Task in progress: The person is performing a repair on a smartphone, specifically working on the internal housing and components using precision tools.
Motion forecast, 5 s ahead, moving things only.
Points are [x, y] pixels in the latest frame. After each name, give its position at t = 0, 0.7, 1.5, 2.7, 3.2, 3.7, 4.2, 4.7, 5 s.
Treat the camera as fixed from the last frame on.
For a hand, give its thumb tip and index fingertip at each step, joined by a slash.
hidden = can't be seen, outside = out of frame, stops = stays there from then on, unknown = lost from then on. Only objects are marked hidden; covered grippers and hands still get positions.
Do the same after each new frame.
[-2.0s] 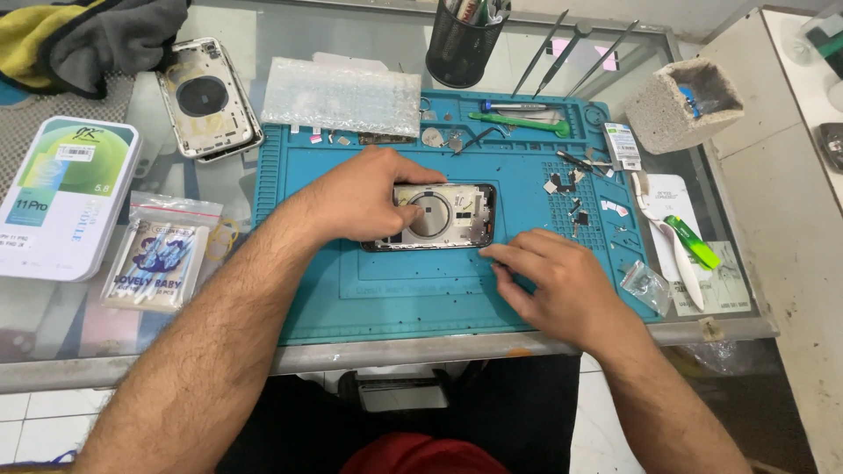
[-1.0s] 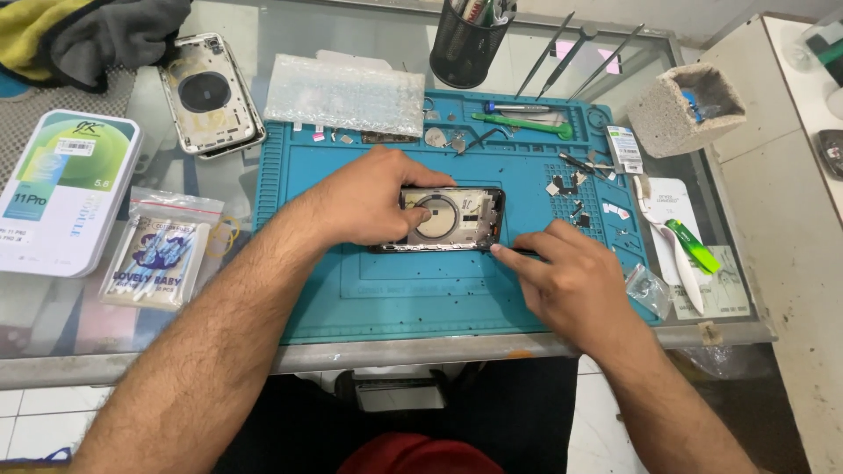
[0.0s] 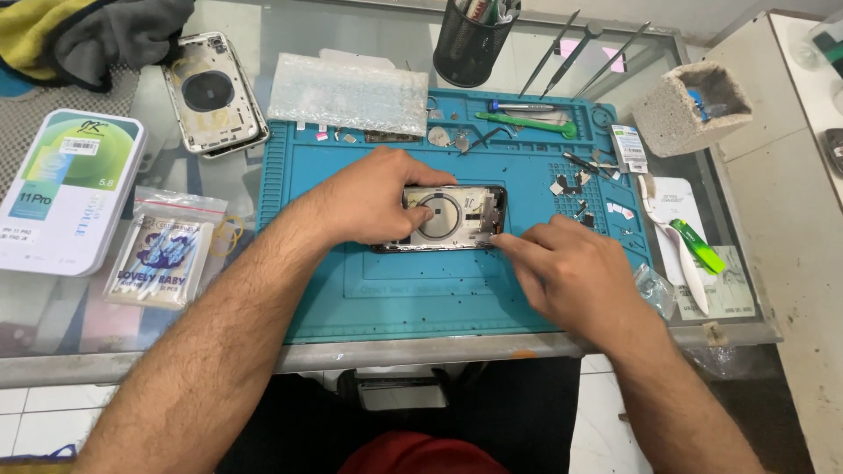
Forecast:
right hand: [516, 247]/[500, 245] [531, 253]/[503, 252] [517, 259]/[486, 255] [515, 256]/[485, 250] [501, 254]/[486, 250] [497, 246]/[481, 237] [507, 250]/[498, 247] [501, 252]/[491, 247] [497, 263]/[491, 260]

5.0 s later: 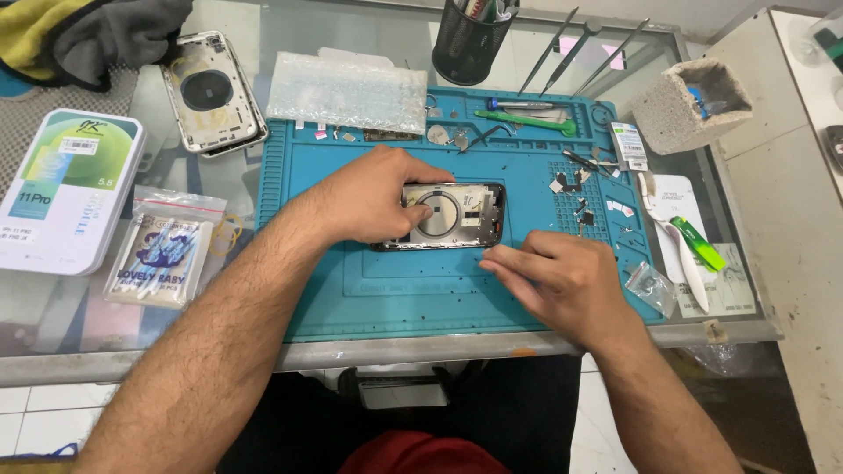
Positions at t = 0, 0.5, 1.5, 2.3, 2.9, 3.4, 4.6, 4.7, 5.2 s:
right hand: [495, 261]/[490, 257] [503, 260]/[491, 237] [507, 252]/[488, 250] [502, 251]/[484, 248] [504, 250]/[483, 249] [505, 252]/[485, 251] [482, 245]/[462, 239] [479, 252]/[461, 244] [481, 246]/[470, 242]

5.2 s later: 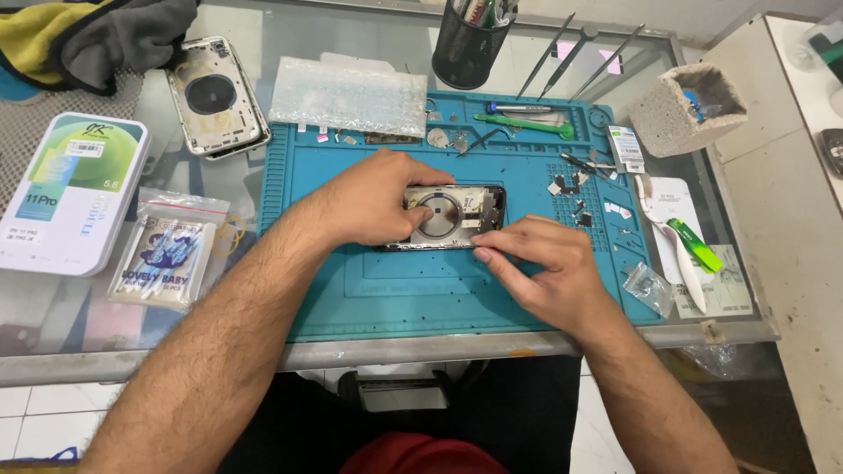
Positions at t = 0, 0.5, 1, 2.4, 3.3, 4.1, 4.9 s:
black precision tweezers: hidden hidden hidden [502, 251] hidden hidden [450, 273]
right hand: [481, 246]/[470, 242] [478, 257]/[476, 261] [517, 239]/[490, 218] [494, 249]/[470, 251] [478, 249]/[460, 243] [488, 249]/[468, 255] [454, 276]/[439, 253]

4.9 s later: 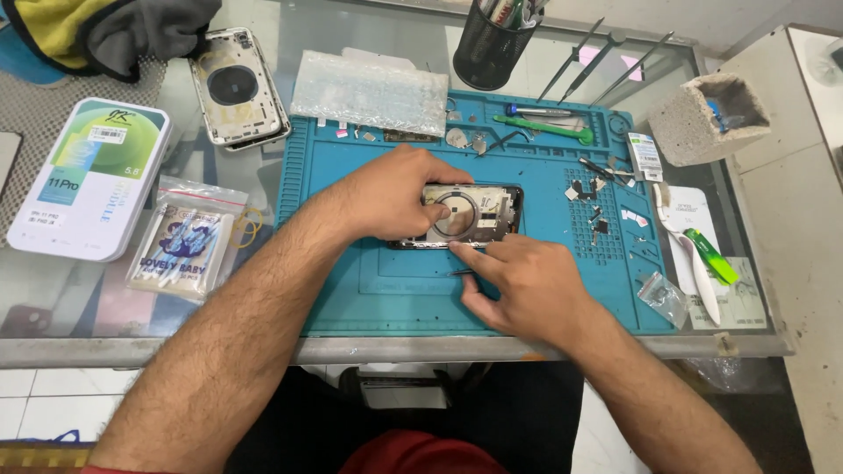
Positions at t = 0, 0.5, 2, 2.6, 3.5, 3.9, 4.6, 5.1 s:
black precision tweezers: [466, 273] [459, 271] hidden [522, 247] hidden hidden hidden hidden
left hand: [446, 210]/[470, 176] [449, 210]/[471, 176] [453, 147]/[471, 183] [445, 206]/[468, 177] stops
right hand: [470, 276]/[455, 252] [456, 277]/[443, 247] [540, 218]/[534, 198] [521, 254]/[519, 231] [526, 255]/[503, 251] [533, 254]/[512, 250] [533, 257]/[510, 253] [527, 257]/[503, 251]

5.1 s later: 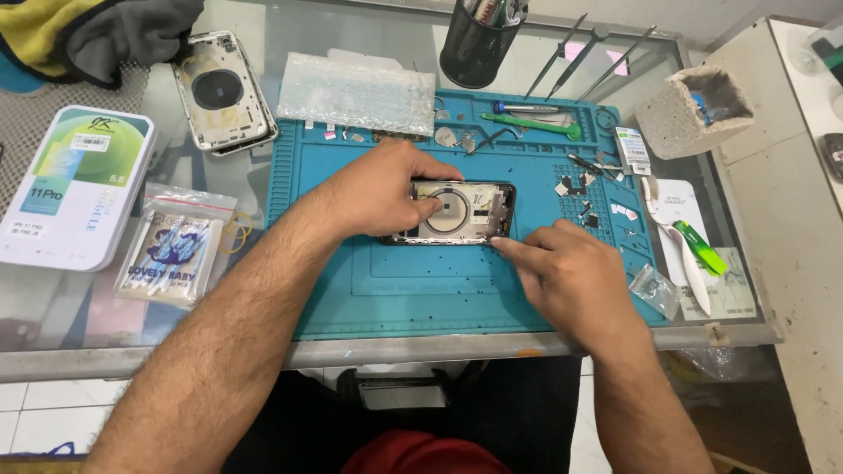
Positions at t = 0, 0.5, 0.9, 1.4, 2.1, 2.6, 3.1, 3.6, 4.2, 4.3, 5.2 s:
open dark-rimmed smartphone housing: [448, 212] [448, 212] [447, 213] [447, 212] [447, 210] [464, 211] [459, 218] [478, 210] [511, 200] [503, 197] [484, 190]
black precision tweezers: hidden hidden [505, 238] [496, 265] [549, 270] [571, 232] [559, 247] [578, 234] hidden hidden hidden
left hand: [440, 203]/[462, 173] [439, 204]/[462, 173] [438, 204]/[461, 174] [439, 203]/[461, 174] [438, 197]/[461, 169] [447, 179]/[479, 161] [476, 181]/[480, 181] [441, 159]/[472, 169] [447, 142]/[473, 146] [453, 140]/[472, 141] [427, 145]/[451, 137]
right hand: [520, 255]/[495, 250] [510, 255]/[488, 249] [507, 243]/[493, 231] [495, 270]/[485, 250] [515, 238]/[529, 250] [504, 266]/[519, 167] [494, 276]/[516, 178] [516, 262]/[536, 166] [552, 253]/[575, 156] [545, 254]/[570, 155] [539, 220]/[529, 164]

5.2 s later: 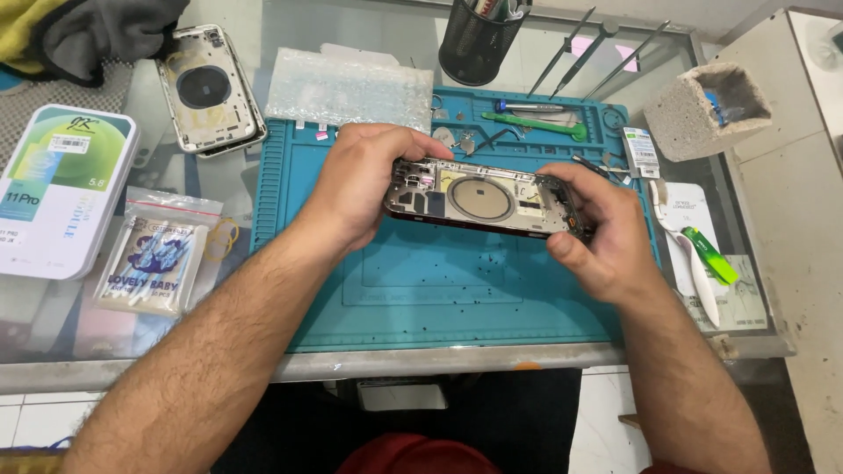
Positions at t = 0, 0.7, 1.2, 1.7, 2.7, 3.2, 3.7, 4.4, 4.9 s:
open dark-rimmed smartphone housing: [482, 199] [454, 197] [460, 219] [460, 226] [407, 202] [409, 202] [410, 202] [452, 220] [457, 222]
black precision tweezers: hidden [567, 258] [573, 284] [567, 292] [516, 310] [510, 312] [509, 312] [555, 312] [559, 313]
left hand: [421, 151]/[448, 141] [398, 98]/[432, 122] [418, 113]/[465, 154] [427, 117]/[475, 164] [357, 113]/[424, 100] [365, 111]/[430, 104] [365, 106]/[430, 103] [423, 105]/[474, 159] [431, 104]/[479, 167]
right hand: [540, 233]/[531, 171] [506, 264]/[523, 206] [526, 273]/[516, 250] [522, 297]/[520, 263] [458, 283]/[472, 264] [462, 286]/[458, 270] [463, 282]/[455, 270] [491, 301]/[509, 269] [492, 307]/[512, 272]

